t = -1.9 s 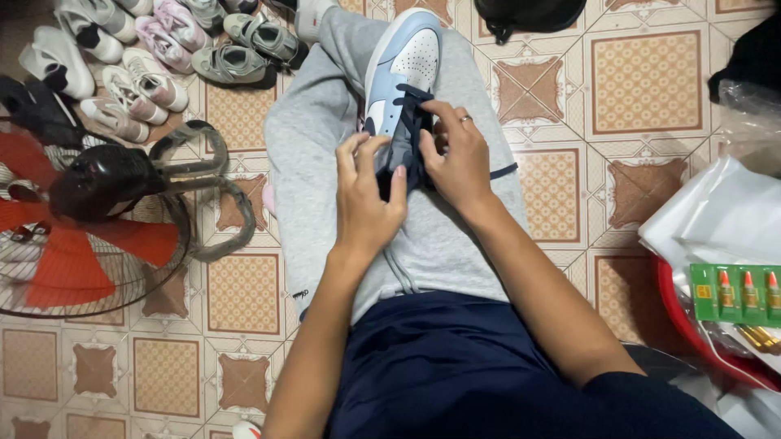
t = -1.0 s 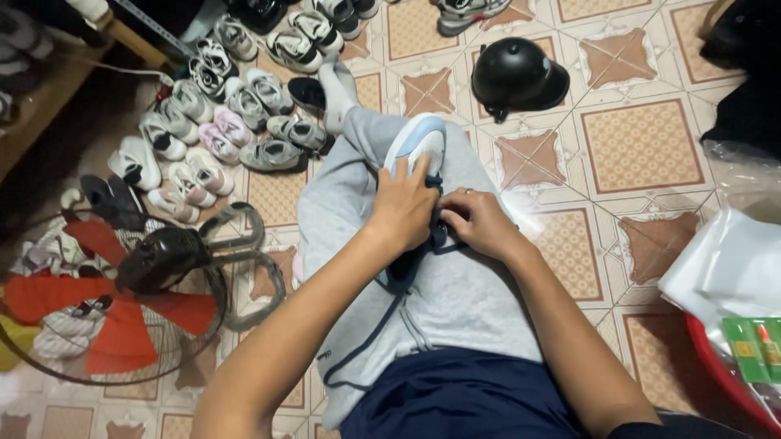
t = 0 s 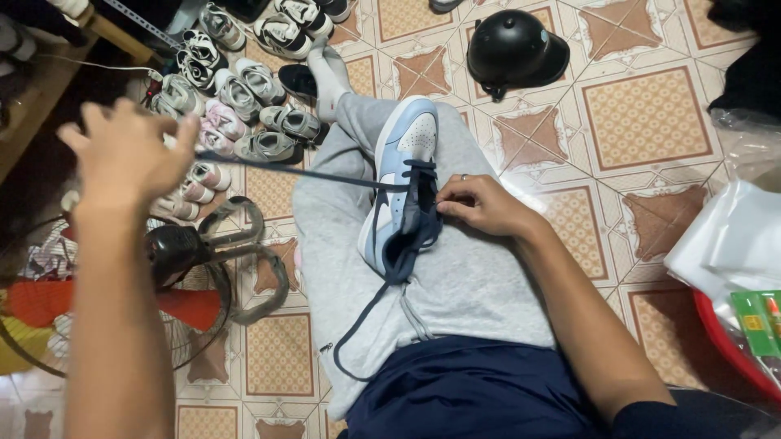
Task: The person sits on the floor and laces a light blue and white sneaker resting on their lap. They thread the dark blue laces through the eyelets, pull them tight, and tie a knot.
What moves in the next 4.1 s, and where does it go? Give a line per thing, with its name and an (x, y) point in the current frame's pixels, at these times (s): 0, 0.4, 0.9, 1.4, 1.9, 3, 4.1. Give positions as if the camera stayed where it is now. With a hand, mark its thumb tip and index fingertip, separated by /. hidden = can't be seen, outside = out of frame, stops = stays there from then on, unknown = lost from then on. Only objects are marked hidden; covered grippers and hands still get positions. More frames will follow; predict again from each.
light blue and white sneaker: (404, 189) (403, 182) (407, 180) (405, 180) (405, 182) (411, 185) (402, 172)
dark blue shoelace: (397, 185) (397, 180) (403, 180) (410, 168) (416, 167) (414, 179) (481, 189)
left hand: (196, 117)/(181, 134) (376, 194)/(383, 173) (387, 185)/(388, 181) (384, 160)/(384, 156) (378, 153)/(372, 137) (384, 164)/(372, 165) (471, 193)/(469, 191)
right hand: (443, 210)/(441, 210) (440, 208)/(440, 207) (442, 207)/(441, 208) (443, 210)/(443, 211) (451, 212)/(453, 214) (586, 151)/(573, 184) (620, 222)/(611, 225)

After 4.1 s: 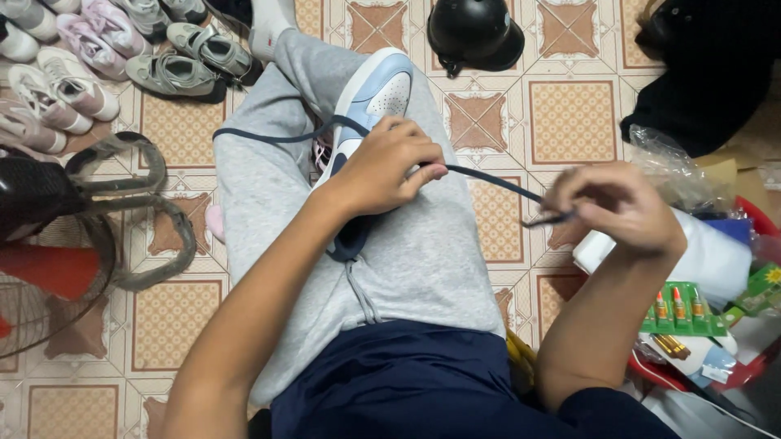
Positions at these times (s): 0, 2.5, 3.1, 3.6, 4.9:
light blue and white sneaker: (366, 140) (362, 155) (343, 130) (349, 132) (350, 131)
dark blue shoelace: (449, 168) hidden (364, 127) (371, 130) (377, 132)
left hand: (440, 171)/(435, 169) (343, 175)/(354, 180) (351, 175)/(316, 144) (354, 173)/(319, 144) (357, 180)/(318, 142)

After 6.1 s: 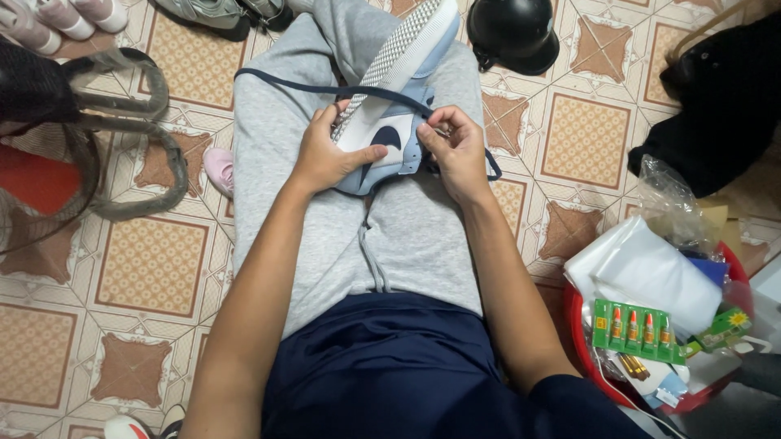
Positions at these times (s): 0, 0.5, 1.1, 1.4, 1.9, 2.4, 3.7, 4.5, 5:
light blue and white sneaker: (390, 102) (390, 101) (388, 106) (375, 106) (375, 115) (381, 106) (382, 122) stops
dark blue shoelace: (423, 110) (422, 107) (424, 116) (411, 109) (408, 106) (401, 97) (400, 110) (394, 118) (390, 119)
left hand: (387, 154)/(351, 103) (386, 151)/(350, 104) (384, 157)/(355, 102) (373, 141)/(351, 107) (386, 165)/(362, 152) (392, 172)/(382, 106) (377, 129)/(381, 94) (363, 130)/(367, 97) (367, 133)/(365, 97)
right hand: (419, 124)/(428, 121) (420, 127)/(431, 120) (434, 130)/(443, 120) (412, 152)/(414, 145) (397, 133)/(395, 124) (386, 125)/(395, 124) (481, 173)/(485, 173) (574, 238)/(578, 240) (548, 236)/(548, 233)

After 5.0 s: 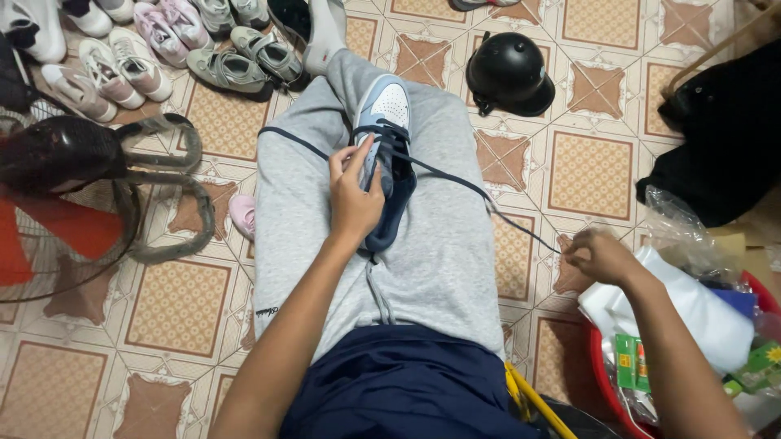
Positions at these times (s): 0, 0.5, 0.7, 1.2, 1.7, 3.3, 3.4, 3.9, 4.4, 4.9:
light blue and white sneaker: (386, 159) (381, 160) (382, 159) (385, 156) (392, 136) (390, 159) (391, 157) (415, 152) (375, 157) (286, 186)
dark blue shoelace: (405, 155) (393, 137) (389, 133) (396, 129) (404, 126) (428, 127) (441, 120) (430, 129) (359, 182) (286, 241)
left hand: (377, 169)/(373, 138) (365, 133)/(355, 113) (366, 126)/(361, 112) (362, 113)/(363, 121) (435, 171)/(441, 163) (401, 126)/(404, 117) (401, 121)/(407, 109) (399, 118)/(410, 102) (279, 242)/(274, 239) (267, 298)/(270, 305)
right hand: (570, 260)/(570, 256) (417, 171)/(424, 150) (404, 174)/(415, 147) (408, 176)/(415, 146) (402, 167)/(404, 148) unknown

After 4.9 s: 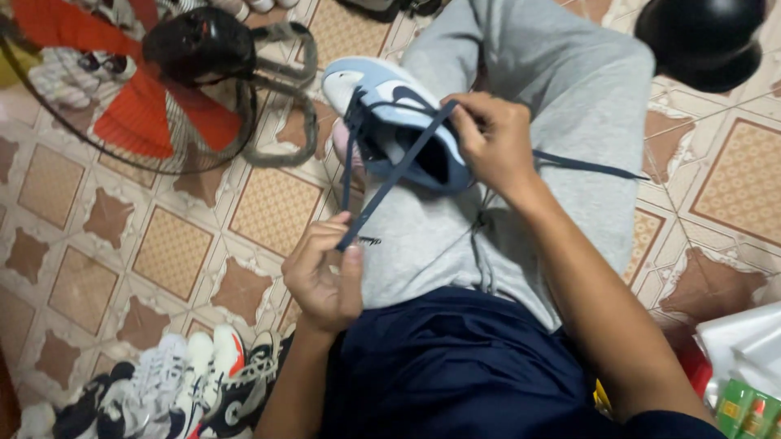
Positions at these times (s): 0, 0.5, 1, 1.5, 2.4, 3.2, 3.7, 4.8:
light blue and white sneaker: (400, 124) (414, 116) stops
dark blue shoelace: (384, 183) (372, 171) (394, 171) (394, 174) (394, 178) (391, 178) (391, 175) (414, 177)
left hand: (358, 237)/(358, 244) (404, 236)/(415, 226) (439, 237)/(443, 222) (439, 233)/(444, 221) (458, 244)/(463, 224) (452, 235)/(454, 222) (445, 227)/(454, 228) (479, 265)/(479, 261)
right hand: (452, 109)/(441, 105) (487, 122)/(477, 100) (465, 250)/(449, 223) (567, 262)/(554, 174) (473, 241)/(466, 225) (510, 218)/(508, 214) outside (508, 204)/(508, 199)

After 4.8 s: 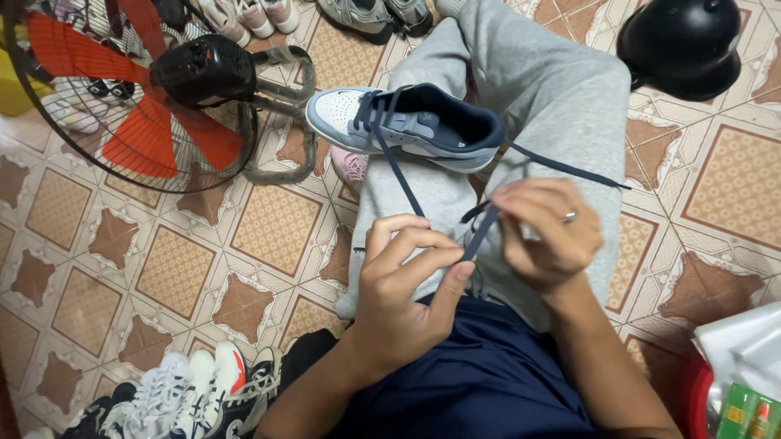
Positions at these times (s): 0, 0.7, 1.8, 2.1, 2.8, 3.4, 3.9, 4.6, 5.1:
light blue and white sneaker: (404, 126) (409, 161) (427, 213) (424, 214) (426, 208) (430, 202) (433, 199) (434, 199) (439, 192)
dark blue shoelace: (403, 180) (424, 227) (392, 193) (392, 191) (388, 203) (390, 209) (393, 208) (417, 205) (453, 230)
left hand: (466, 265)/(466, 260) (488, 382)/(482, 375) (362, 209)/(333, 136) (348, 187)/(318, 127) (358, 216)/(339, 164) (366, 227)/(346, 175) (370, 225)/(348, 169) (385, 227)/(385, 222) (452, 297)/(434, 321)
right hand: (499, 204)/(497, 199) (568, 167)/(570, 174) (429, 165)/(423, 157) (431, 172)/(428, 166) (441, 176)/(434, 170) (446, 198)/(431, 175) (456, 190)/(436, 170) (446, 186)/(440, 178) (444, 187)/(443, 167)

